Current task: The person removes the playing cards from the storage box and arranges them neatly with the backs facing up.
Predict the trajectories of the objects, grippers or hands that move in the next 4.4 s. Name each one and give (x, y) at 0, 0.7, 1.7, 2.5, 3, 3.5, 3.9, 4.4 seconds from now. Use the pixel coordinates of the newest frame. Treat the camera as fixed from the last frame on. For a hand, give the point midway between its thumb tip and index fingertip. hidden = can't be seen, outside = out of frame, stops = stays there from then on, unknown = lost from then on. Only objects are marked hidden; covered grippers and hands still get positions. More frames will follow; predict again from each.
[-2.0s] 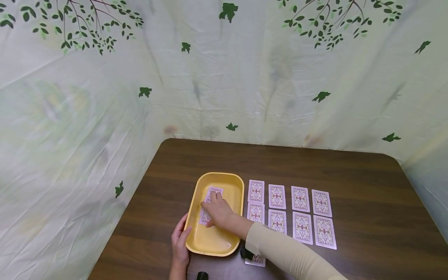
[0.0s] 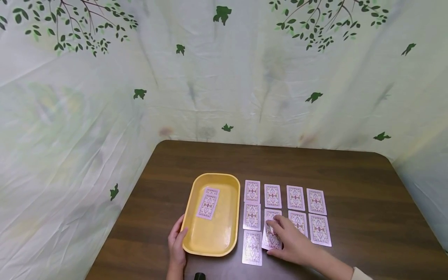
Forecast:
playing card with pink patterned back: (273, 235) (280, 260) (277, 257) (276, 255) (276, 256) stops
right hand: (260, 236) (267, 258) (266, 263) (265, 262) (266, 248) (245, 203) (217, 193) (200, 204)

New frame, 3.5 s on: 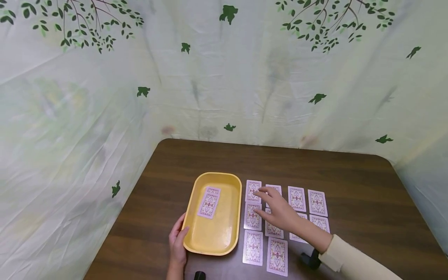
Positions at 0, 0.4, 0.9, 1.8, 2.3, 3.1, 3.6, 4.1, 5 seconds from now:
playing card with pink patterned back: (209, 205) (209, 205) (209, 205) (207, 205) (206, 206) (203, 208) (225, 214) (272, 232) hidden
right hand: (247, 202) (219, 192) (202, 203) (199, 207) (198, 207) (192, 211) (213, 221) (258, 240) unknown

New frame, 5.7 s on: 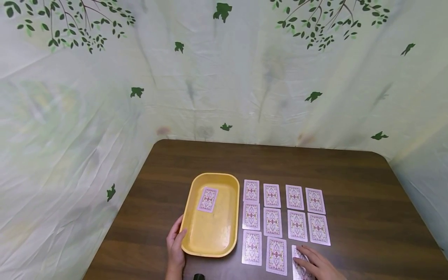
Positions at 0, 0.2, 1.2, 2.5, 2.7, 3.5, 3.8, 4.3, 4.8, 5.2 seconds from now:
right hand: (290, 272) (290, 271) (289, 267) (273, 220) (255, 205) (196, 204) (192, 203) (193, 208) (195, 205) (196, 204)

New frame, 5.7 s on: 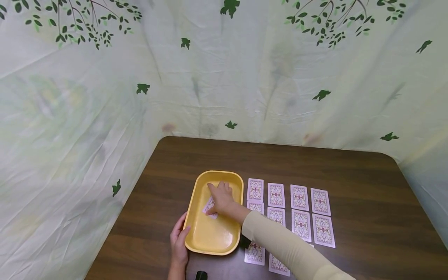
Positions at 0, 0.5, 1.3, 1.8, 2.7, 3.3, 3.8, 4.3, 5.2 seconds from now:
playing card with pink patterned back: (214, 206) (213, 207) (209, 206) (207, 206) (265, 212) (315, 232) (329, 257) (331, 273) (329, 267)
right hand: (201, 199) (201, 205) (199, 208) (195, 208) (250, 213) (299, 234) (311, 256) (314, 272) (315, 273)

